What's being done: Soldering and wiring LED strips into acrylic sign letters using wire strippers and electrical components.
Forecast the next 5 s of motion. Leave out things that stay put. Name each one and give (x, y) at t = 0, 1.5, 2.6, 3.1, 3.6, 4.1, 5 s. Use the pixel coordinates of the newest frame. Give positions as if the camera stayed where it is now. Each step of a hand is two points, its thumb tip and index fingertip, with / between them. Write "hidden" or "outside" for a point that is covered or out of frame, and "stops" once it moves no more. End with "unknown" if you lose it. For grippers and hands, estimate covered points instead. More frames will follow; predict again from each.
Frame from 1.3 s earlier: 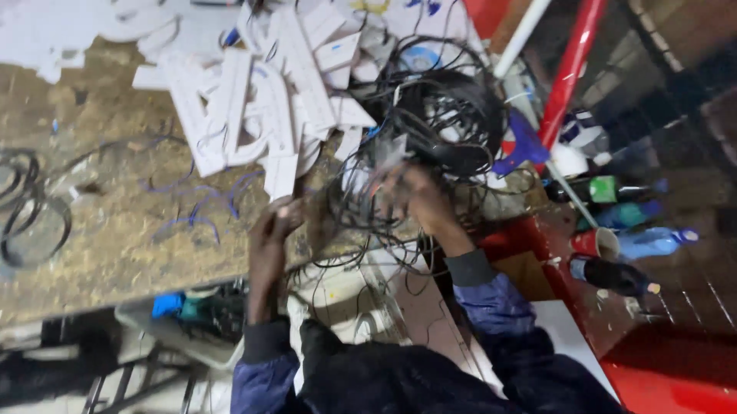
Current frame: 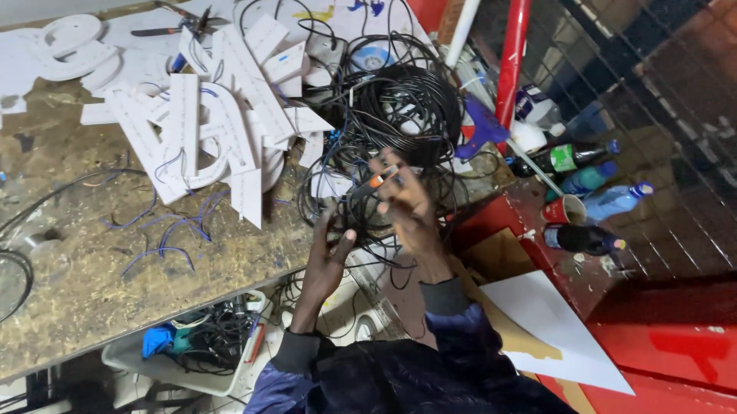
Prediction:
pliers with orange and black handles: (375, 182) (235, 250) (200, 265) (197, 270) (193, 374) outside outside
short thin blue wire: hidden hidden (54, 269) (129, 371) outside outside hidden
left hand: (351, 228)/(341, 210) (183, 272)/(196, 259) (29, 298)/(55, 279) (116, 388)/(132, 372) outside outside outside
right hand: (379, 207)/(390, 156) (219, 254)/(232, 254) (185, 265)/(193, 263) (187, 272)/(191, 269) (186, 389)/(192, 393) outside outside

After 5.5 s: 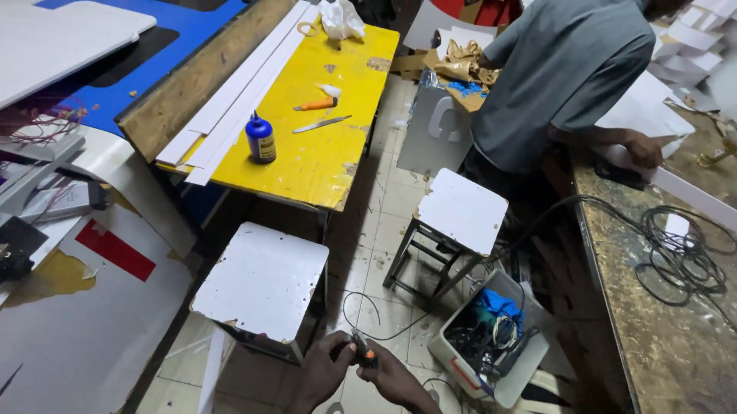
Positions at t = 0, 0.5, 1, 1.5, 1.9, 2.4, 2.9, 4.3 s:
pliers with orange and black handles: (364, 351) (362, 324) (381, 325) (396, 319) (385, 326) (379, 325) (374, 335) (389, 341)
short thin blue wire: hidden hidden hidden (402, 282) (385, 289) (376, 292) (354, 313) (376, 268)
left hand: (353, 343)/(353, 347) (352, 321)/(355, 330) (366, 316)/(369, 324) (387, 321)/(392, 325) (377, 332)/(378, 333) (370, 329)/(370, 333) (364, 323)/(354, 328) (375, 290)/(382, 301)
right hand: (361, 370)/(349, 348) (345, 346)/(342, 329) (361, 344)/(360, 330) (384, 328)/(384, 306) (372, 315)/(376, 311) (370, 315)/(372, 311) (357, 340)/(360, 333) (383, 317)/(380, 304)

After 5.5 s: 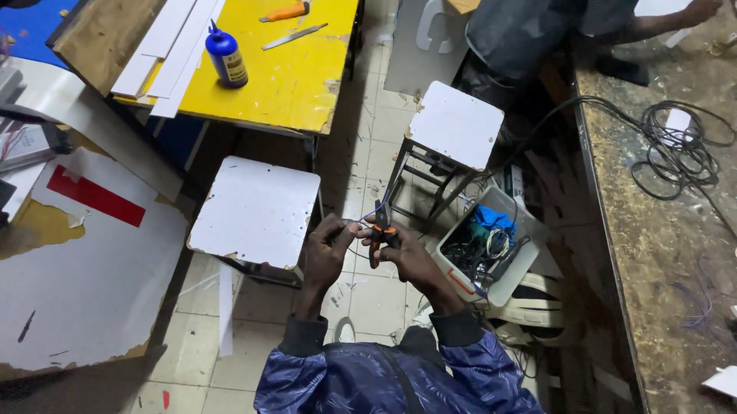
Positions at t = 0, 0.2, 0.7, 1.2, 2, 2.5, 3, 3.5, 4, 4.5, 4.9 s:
pliers with orange and black handles: (381, 229) (384, 232) (378, 232) (374, 229) (373, 241) (366, 255) (349, 247) (398, 263) (467, 267) (554, 302) (632, 352)
short thin blue wire: (364, 221) (364, 226) (360, 228) (355, 227) (350, 205) (336, 203) (320, 205) (321, 189) (428, 186) (574, 242) (667, 311)
left hand: (356, 226)/(360, 232) (354, 230)/(359, 236) (350, 235)/(353, 243) (342, 231)/(344, 233) (348, 213)/(357, 212) (341, 220)/(351, 229) (324, 220)/(333, 228) (325, 201)/(337, 207) (427, 196)/(435, 200) (570, 243)/(571, 248) (655, 306)/(651, 316)
right hand: (376, 258)/(365, 222) (376, 255)/(366, 225) (365, 244)/(359, 227) (361, 240)/(359, 232) (356, 251)/(354, 238) (356, 277)/(351, 260) (334, 253)/(342, 256) (392, 258)/(402, 250) (458, 258)/(453, 248) (544, 291)/(542, 282) (624, 339)/(608, 334)

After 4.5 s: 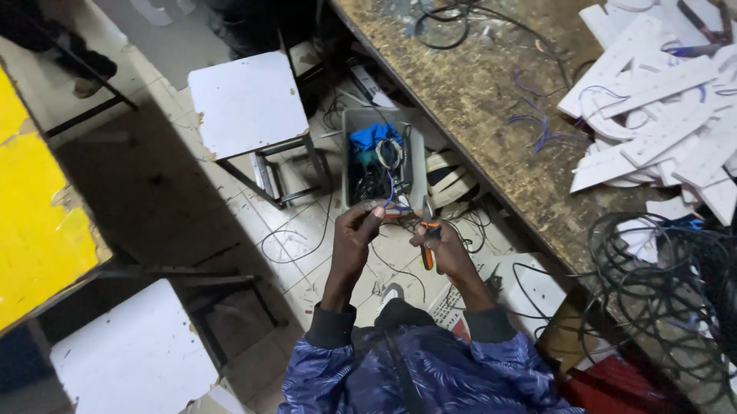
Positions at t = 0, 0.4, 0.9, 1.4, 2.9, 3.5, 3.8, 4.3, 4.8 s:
pliers with orange and black handles: (430, 231) (510, 218) (537, 209) (564, 175) (586, 180) (624, 130) (619, 134) (612, 141) (600, 146)
short thin blue wire: (390, 198) (510, 181) (537, 110) hidden (492, 91) stops
short thin dark wire: hidden hidden hidden hidden (595, 106) (617, 119) (623, 114) (625, 96) (621, 99)
left hand: (386, 205)/(393, 203) (494, 186)/(497, 196) (527, 116)/(527, 118) (479, 111)/(487, 93) (588, 106)/(587, 102) (619, 128)/(622, 124) (623, 123)/(625, 121) (622, 95)/(609, 104) (626, 91)/(611, 110)
right hand: (415, 230)/(411, 220) (498, 214)/(487, 216) (530, 197)/(526, 194) (559, 165)/(569, 163) (565, 164)/(571, 159) (613, 113)/(614, 116) (605, 121)/(611, 123) (607, 125)/(612, 130) (570, 137)/(583, 128)

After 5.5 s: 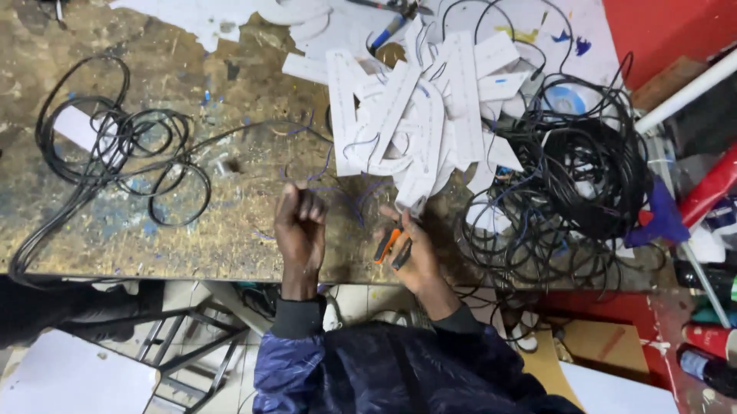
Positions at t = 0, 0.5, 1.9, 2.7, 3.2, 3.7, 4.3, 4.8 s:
pliers with orange and black handles: (398, 238) (375, 215) (363, 239) (383, 252) (380, 240) (428, 243) (402, 217) (416, 222)
short thin dark wire: (311, 184) (345, 202) (341, 214) (286, 203) hidden hidden hidden hidden
short thin blue wire: (324, 189) (324, 189) (324, 189) (324, 189) (340, 196) (356, 202) (390, 217) (404, 225)
left hand: (288, 188)/(299, 200) (334, 206)/(331, 222) (336, 217)/(343, 221) (274, 198)/(282, 209) (299, 206)/(302, 199) (355, 202)/(357, 196) (399, 220)/(400, 215) (413, 232)/(415, 226)
right hand: (405, 210)/(384, 208) (360, 234)/(358, 207) (350, 253)/(347, 244) (370, 239)/(379, 240) (379, 223)/(377, 212) (415, 239)/(416, 223) (379, 212)/(380, 207) (393, 220)/(401, 209)

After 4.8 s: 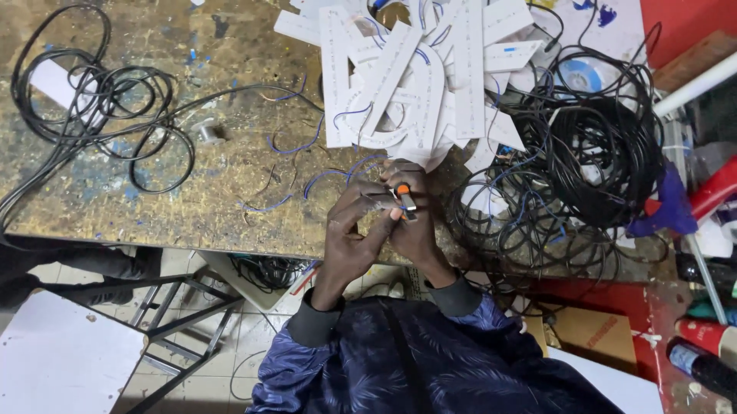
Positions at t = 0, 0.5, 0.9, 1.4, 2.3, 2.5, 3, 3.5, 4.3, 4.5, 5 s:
pliers with orange and black handles: (404, 198) (399, 210) (358, 204) (253, 252) outside outside outside outside outside outside outside
short thin blue wire: (388, 200) (384, 211) (324, 186) (183, 252) hidden hidden outside outside outside outside hidden
left hand: (397, 208)/(400, 202) (383, 208)/(373, 212) (331, 196)/(338, 194) (179, 266)/(202, 269) outside outside outside outside outside outside outside
right hand: (379, 195)/(389, 184) (379, 207)/(391, 197) (337, 204)/(338, 199) (237, 278)/(234, 263) outside outside outside outside outside outside outside

